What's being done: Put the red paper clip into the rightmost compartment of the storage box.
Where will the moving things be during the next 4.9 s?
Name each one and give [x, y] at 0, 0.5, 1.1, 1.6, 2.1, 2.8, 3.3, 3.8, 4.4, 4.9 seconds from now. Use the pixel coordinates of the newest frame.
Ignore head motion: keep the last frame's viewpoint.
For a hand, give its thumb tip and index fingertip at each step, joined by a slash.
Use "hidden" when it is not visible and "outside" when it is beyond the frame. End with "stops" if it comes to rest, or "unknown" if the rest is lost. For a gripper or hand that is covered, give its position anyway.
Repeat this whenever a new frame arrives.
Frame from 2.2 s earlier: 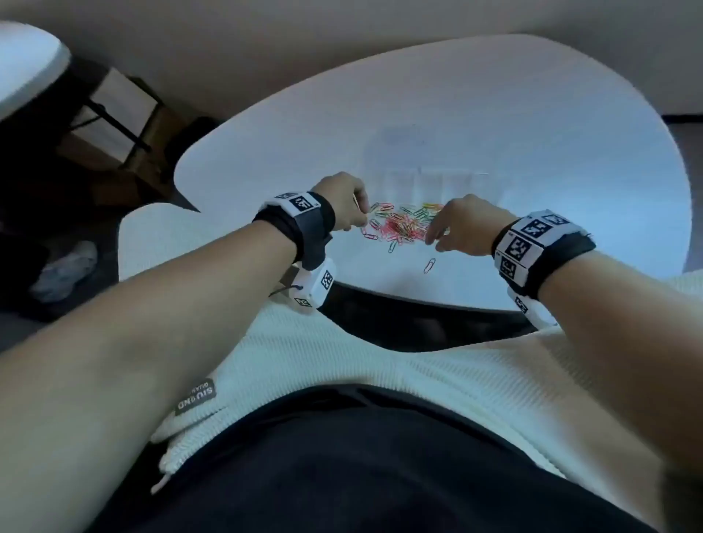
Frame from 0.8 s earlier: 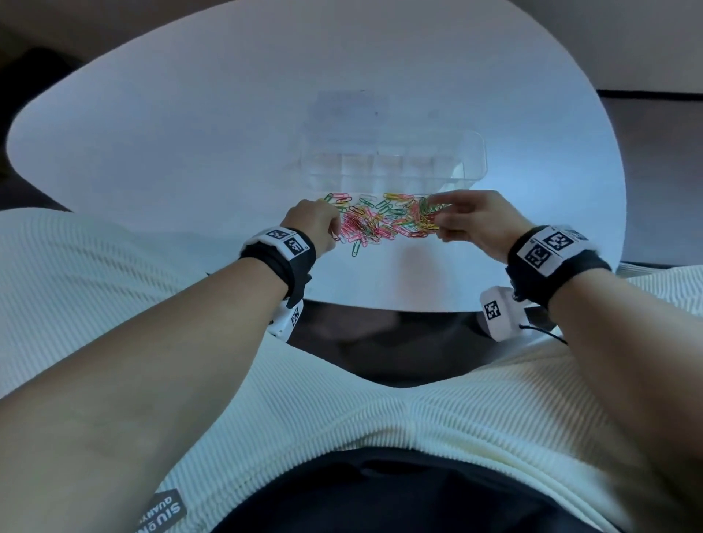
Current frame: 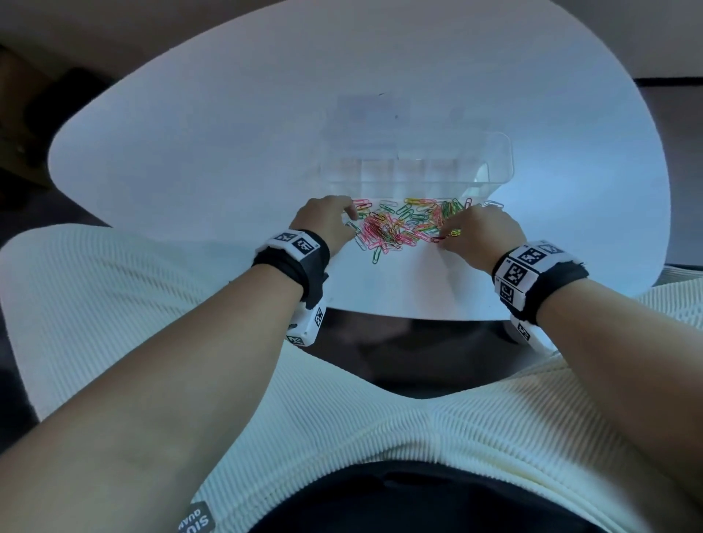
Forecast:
left hand: [353, 228]/[356, 222] [348, 234]/[354, 233] [338, 232]/[344, 229] [353, 241]/[349, 242] [354, 222]/[341, 236] [396, 169]/[396, 177] [497, 143]/[489, 134] [502, 153]/[507, 140] [367, 229]/[374, 229] [364, 247]/[374, 242]
right hand: [441, 239]/[440, 233] [444, 234]/[445, 233] [472, 218]/[482, 227] [452, 202]/[465, 218] [455, 207]/[456, 224] [525, 172]/[498, 162] [546, 120]/[535, 96] [535, 147]/[520, 147] [486, 223]/[484, 221] [432, 249]/[433, 264]

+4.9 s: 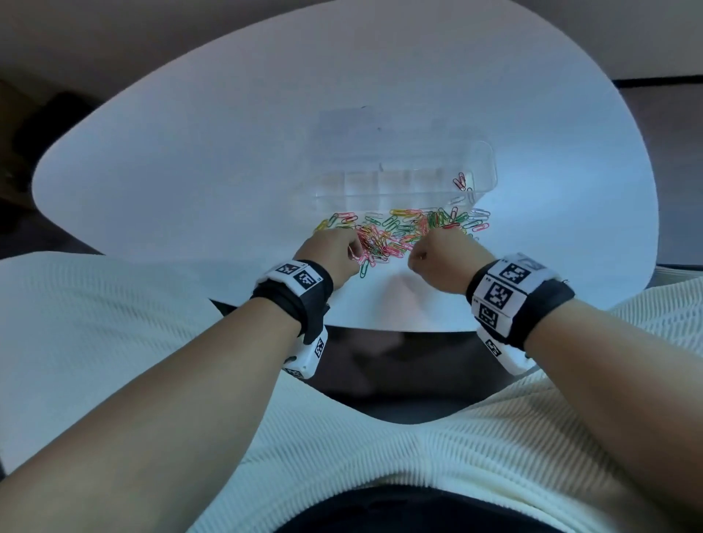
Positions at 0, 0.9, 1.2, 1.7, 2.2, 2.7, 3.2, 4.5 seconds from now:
left hand: [351, 261]/[361, 256] [369, 245]/[371, 241] [372, 228]/[374, 222] [366, 236]/[374, 223] [367, 260]/[370, 256] [363, 236]/[366, 234] [370, 243]/[376, 242] [383, 187]/[393, 191]
right hand: [420, 261]/[421, 277] [393, 258]/[390, 250] [392, 237]/[399, 225] [407, 225]/[407, 224] [425, 217]/[421, 221] [382, 258]/[377, 258] [392, 253]/[395, 252] [459, 168]/[453, 189]

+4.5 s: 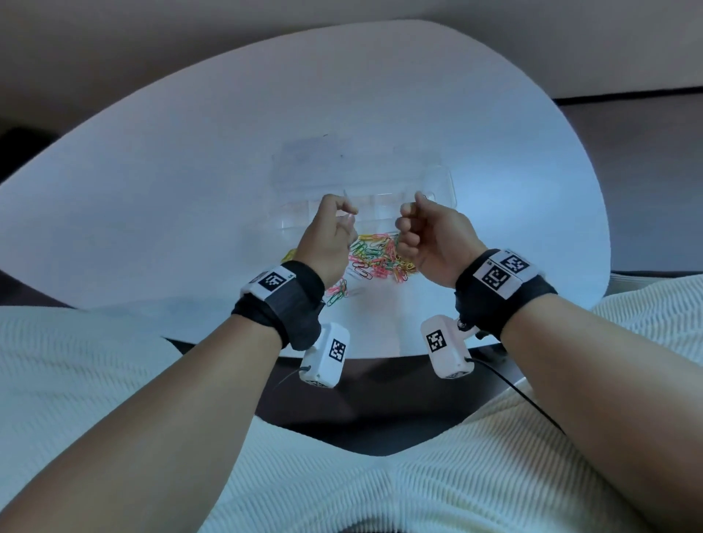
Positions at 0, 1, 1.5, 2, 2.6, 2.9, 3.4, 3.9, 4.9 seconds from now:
left hand: [344, 216]/[354, 220] [418, 176]/[445, 175] [381, 196]/[410, 188] [310, 272]/[321, 266] [357, 283]/[365, 281] [346, 258]/[359, 252] [347, 253]/[353, 263] [350, 270]/[350, 271] [356, 249]/[353, 260]
right hand: [416, 194]/[411, 216] [492, 121]/[461, 144] [481, 203]/[463, 212] [442, 257]/[445, 249] [434, 265]/[437, 254] [433, 272]/[435, 257] [437, 257]/[442, 251] [436, 276]/[436, 270] [426, 265]/[428, 267]

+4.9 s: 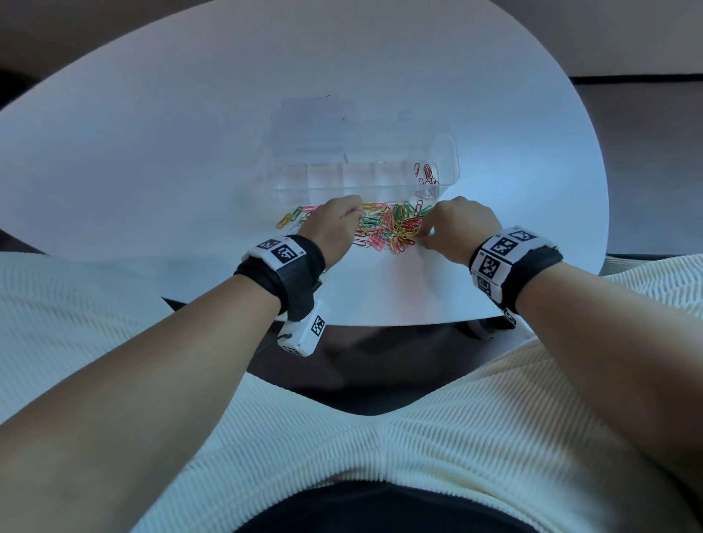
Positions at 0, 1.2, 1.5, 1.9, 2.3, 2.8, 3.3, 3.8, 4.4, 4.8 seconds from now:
left hand: [354, 215]/[350, 226] [343, 219]/[369, 223] [357, 230]/[379, 223] [349, 221]/[379, 225] [399, 181]/[391, 210] [400, 208]/[399, 229] [354, 200]/[361, 212] [356, 161]/[379, 159] [381, 146]/[398, 126] [342, 201]/[354, 196]
right hand: [423, 237]/[425, 240] [420, 225]/[425, 229] [439, 197]/[450, 197] [418, 200]/[431, 217] [394, 183]/[397, 199] [415, 156]/[420, 176] [432, 174]/[443, 176] [397, 130]/[393, 145] [457, 114]/[444, 134] [440, 222]/[432, 224]

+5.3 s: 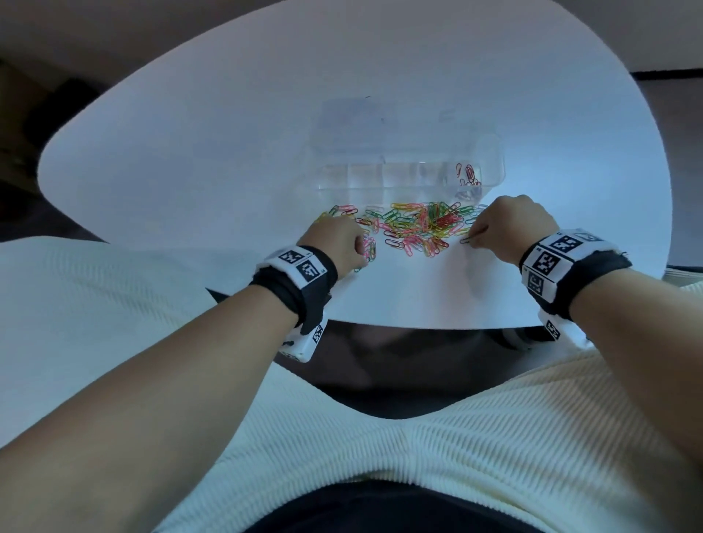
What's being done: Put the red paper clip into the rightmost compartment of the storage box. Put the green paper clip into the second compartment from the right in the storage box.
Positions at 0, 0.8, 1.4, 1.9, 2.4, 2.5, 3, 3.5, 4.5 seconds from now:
left hand: [363, 257]/[360, 257] [346, 257]/[352, 236] [304, 204]/[309, 217] [344, 231]/[332, 229] [337, 221]/[339, 224] [341, 217]/[340, 221] [346, 213]/[340, 227] [383, 208]/[395, 211] [380, 160]/[412, 141]
right hand: [472, 242]/[469, 238] [468, 245]/[470, 243] [446, 259]/[467, 262] [417, 240]/[414, 233] [371, 249]/[384, 257] [373, 248]/[384, 256] [419, 226]/[425, 230] [428, 187]/[414, 182] [460, 166]/[444, 173]

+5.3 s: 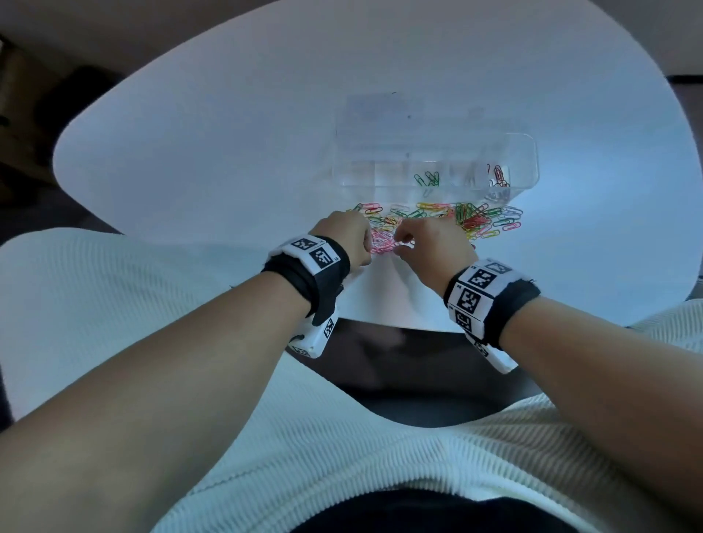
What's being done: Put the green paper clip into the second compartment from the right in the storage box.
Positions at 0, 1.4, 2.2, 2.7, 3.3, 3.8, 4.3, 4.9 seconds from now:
bunch of pink paper clips: hidden hidden hidden hidden hidden [440, 210] [411, 160] [397, 174]
left hand: [366, 252]/[368, 253] [367, 239]/[368, 234] [353, 227]/[378, 229] [377, 249]/[387, 245] [382, 212]/[375, 229] [379, 182]/[391, 196] [363, 158]/[381, 168] [383, 183]/[398, 149]
right hand: [397, 244]/[396, 238] [394, 250]/[389, 250] [399, 233]/[400, 234] [418, 242]/[416, 244] [425, 220]/[438, 221] [434, 197]/[439, 189] [404, 103]/[395, 133] [460, 156]/[448, 159]

